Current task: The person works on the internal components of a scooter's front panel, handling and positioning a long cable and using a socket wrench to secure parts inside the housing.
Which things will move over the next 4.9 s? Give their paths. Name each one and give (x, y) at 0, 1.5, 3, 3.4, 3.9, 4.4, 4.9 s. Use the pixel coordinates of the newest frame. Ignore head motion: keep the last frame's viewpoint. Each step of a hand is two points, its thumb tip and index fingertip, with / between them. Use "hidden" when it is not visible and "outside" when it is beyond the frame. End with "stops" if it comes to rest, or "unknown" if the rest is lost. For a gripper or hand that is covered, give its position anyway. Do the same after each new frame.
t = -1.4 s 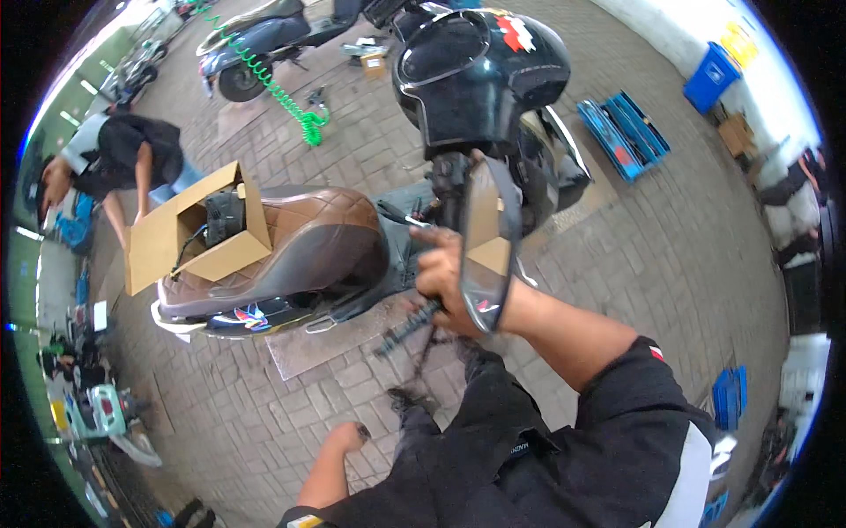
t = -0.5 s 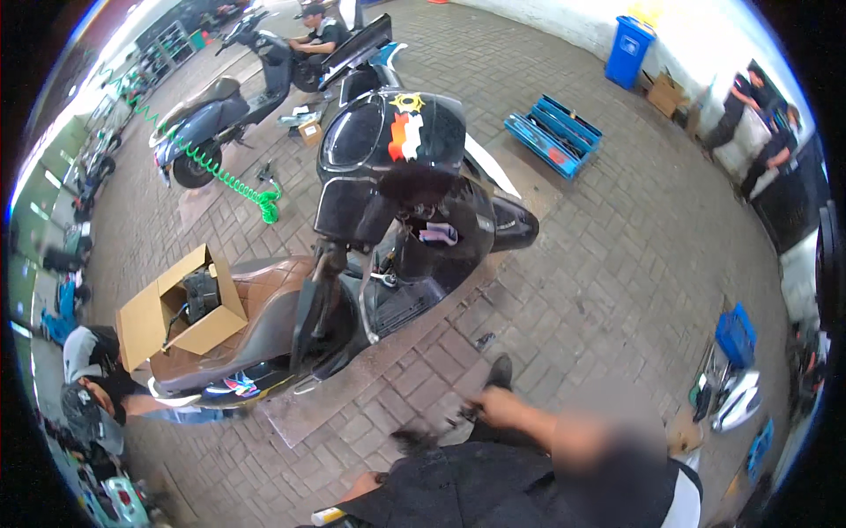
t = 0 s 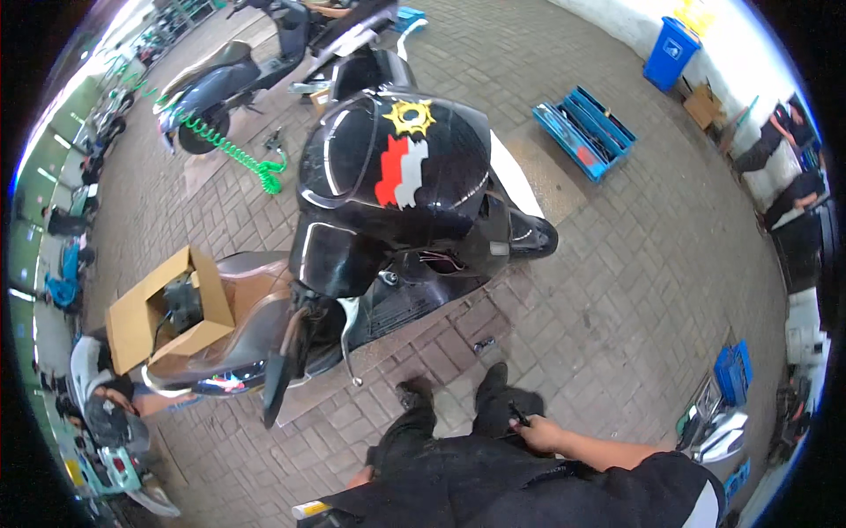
black T-handle socket wrench: (518, 416) (408, 304) (421, 283) (420, 260) (424, 256) (423, 249) (425, 246)
small silver bolt: hidden (364, 284) hidden (415, 188) (415, 188) (415, 182) hidden
left hand: (385, 473)/(377, 474) (356, 289)/(357, 268) (393, 255)/(398, 231) (422, 214)/(416, 191) (422, 207)/(407, 187) (420, 203)/(410, 185) (420, 211)/(413, 194)
right hand: (508, 422)/(515, 432) (459, 321)/(448, 316) (440, 320)/(435, 309) (417, 293)/(413, 278) (423, 285)/(418, 271) stops

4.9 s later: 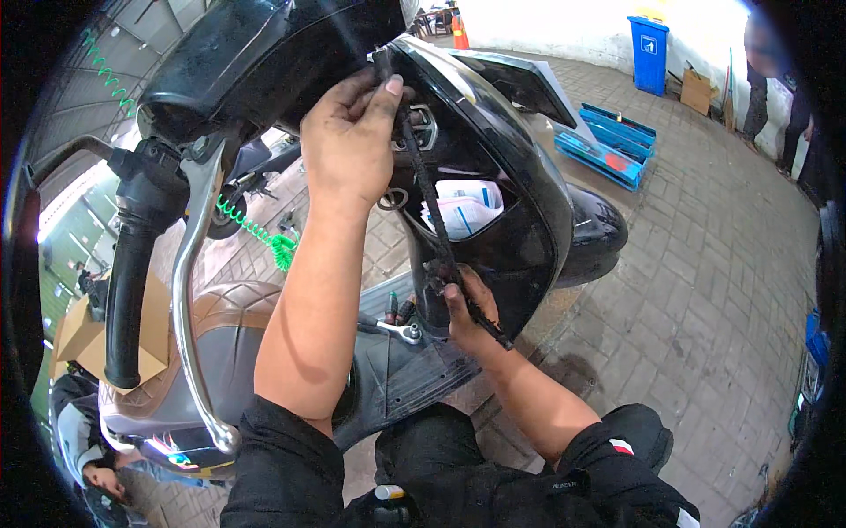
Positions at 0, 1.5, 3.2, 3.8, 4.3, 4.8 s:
black T-handle socket wrench: (430, 198) (392, 222) (363, 229) (366, 219) (364, 215) (348, 273)
left hand: (392, 86)/(381, 80) (387, 82)/(362, 73) (360, 132)/(313, 83) (370, 77)/(351, 50) (355, 91)/(341, 64) (278, 167)/(263, 135)
right hand: (445, 286)/(437, 272) (412, 326)/(383, 333) (396, 362)/(379, 386) (396, 362)/(374, 361) (404, 354)/(390, 366) (407, 366)/(389, 362)

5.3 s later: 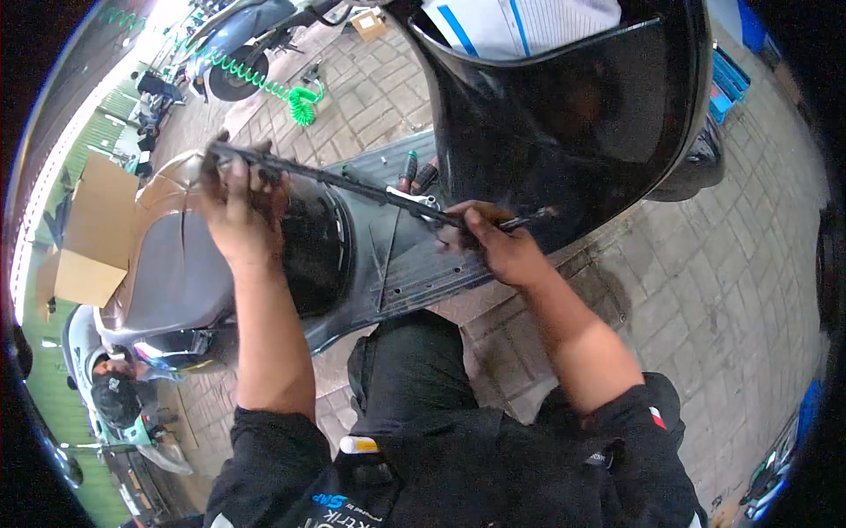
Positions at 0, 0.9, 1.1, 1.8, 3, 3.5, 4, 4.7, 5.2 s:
black T-handle socket wrench: (357, 189) (567, 371) (604, 374) (590, 415) (765, 86) outside (557, 1) outside outside
left hand: (238, 170)/(241, 148) (424, 196)/(418, 182) (458, 274)/(444, 236) (457, 355)/(452, 308) (674, 37)/(650, 37) (606, 23)/(589, 38) (487, 107)/(484, 125) (472, 154)/(470, 162) (561, 7)/(559, 16)
right hand: (463, 214)/(445, 222) (591, 372)/(587, 354) (625, 376)/(625, 373) (604, 427)/(596, 429) (775, 85)/(780, 99) outside outside outside outside

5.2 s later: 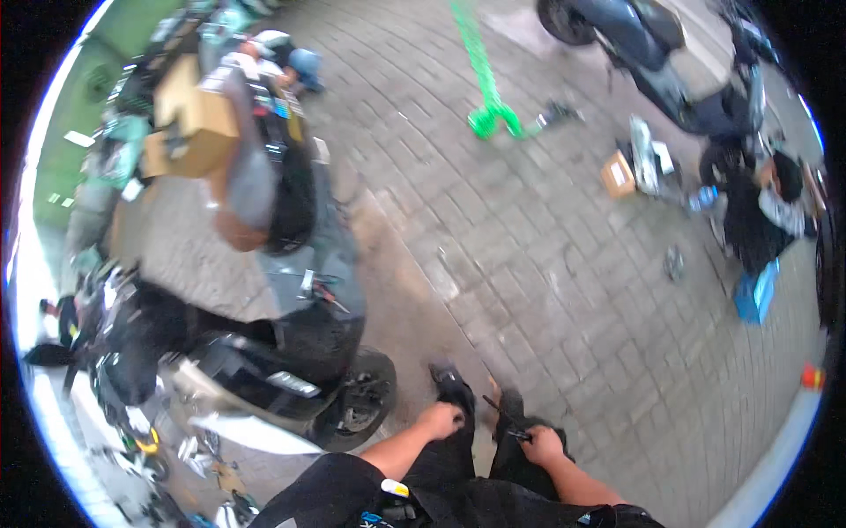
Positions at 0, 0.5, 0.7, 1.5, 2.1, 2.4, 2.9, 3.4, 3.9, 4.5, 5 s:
black T-handle socket wrench: (506, 418) (493, 451) (401, 486) outside (200, 457) (180, 399) (180, 332) (206, 322) (272, 294) (248, 310) (242, 306)
left hand: (460, 423)/(459, 415) (394, 489)/(392, 480) (360, 519)/(357, 512) outside (193, 460)/(196, 453) (169, 398)/(174, 393) (170, 324)/(181, 319) (200, 305)/(214, 311) (239, 271)/(246, 277) (285, 176)/(297, 178) (276, 186)/(290, 191)
right hand: (518, 442)/(526, 441) (526, 452)/(527, 445) (445, 483)/(445, 476) outside/(279, 526) (202, 449)/(205, 444) (220, 412)/(237, 414) (188, 403)/(195, 400) (208, 341)/(216, 328) (258, 317)/(268, 318) (240, 344)/(249, 348) (228, 332)/(238, 330)

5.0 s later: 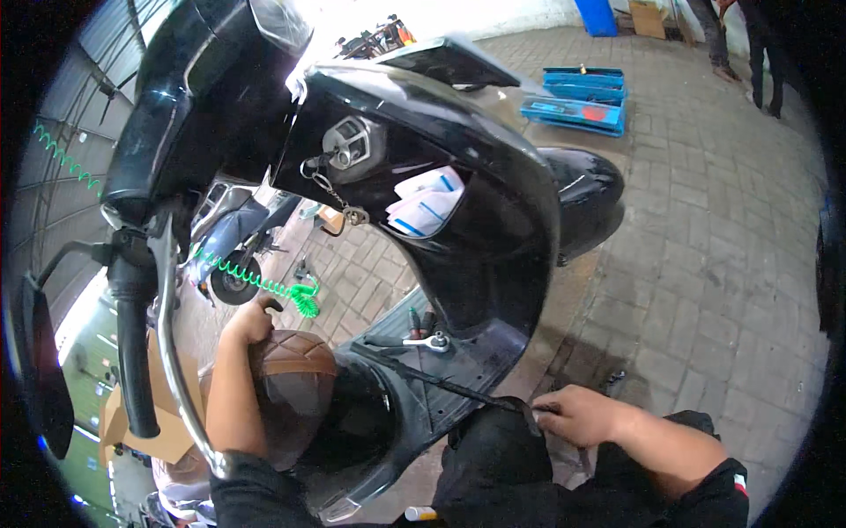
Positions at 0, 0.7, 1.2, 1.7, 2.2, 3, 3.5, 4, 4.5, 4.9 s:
black T-handle socket wrench: (443, 383) (434, 381) (422, 375) (428, 367) (452, 362) (367, 242) (359, 215) (359, 207) (371, 206) (373, 207)
small silver bolt: hidden hidden (337, 322) (353, 326) (332, 259) (302, 128) (290, 87) hidden hidden hidden
left hand: (266, 319)/(278, 309) (242, 289)/(245, 276) (323, 329)/(319, 305) (338, 331)/(339, 312) (380, 321)/(384, 303) (316, 150)/(293, 136) (301, 112)/(283, 102) (305, 141)/(288, 131) (374, 224)/(391, 225) (382, 224)/(384, 231)
right hand: (533, 422)/(531, 416) (490, 402)/(488, 402) (496, 410)/(489, 402) (507, 406)/(503, 403) (527, 404)/(526, 400) (415, 325)/(409, 340) (401, 289)/(392, 300) (395, 275)/(388, 294) (432, 263)/(405, 284) (443, 306)/(417, 322)

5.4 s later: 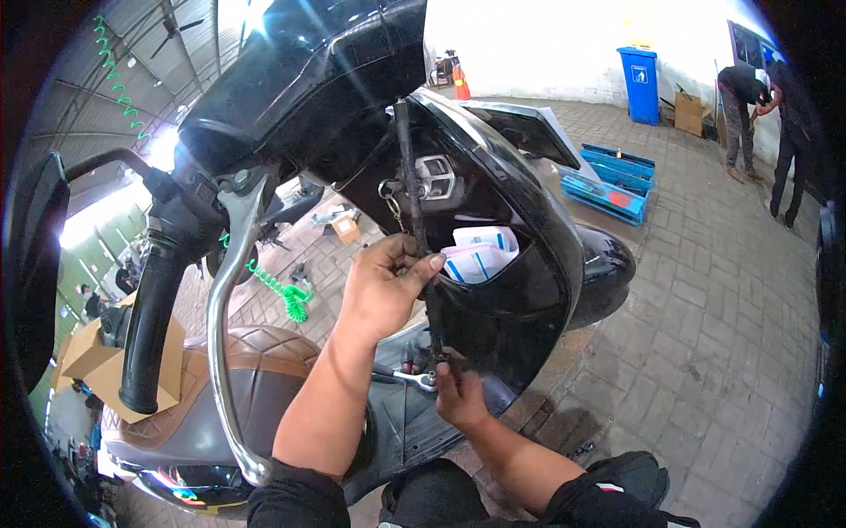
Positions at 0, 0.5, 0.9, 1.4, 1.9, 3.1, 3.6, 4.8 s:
black T-handle socket wrench: (420, 240) (423, 238) (422, 244) (434, 244) (431, 249) (442, 240) stops
left hand: (438, 258)/(429, 265) (435, 255)/(432, 258) (441, 276)/(442, 283) (462, 264)/(441, 265) (451, 292)/(452, 292) (469, 276)/(441, 286) (467, 298)/(449, 299) (479, 283)/(468, 278)
right hand: (434, 366)/(430, 360) (447, 360)/(433, 358) (445, 347)/(430, 366) (439, 364)/(443, 342) (462, 345)/(449, 386) (445, 363)/(465, 345) (468, 365)/(462, 350) (439, 374)/(470, 347)

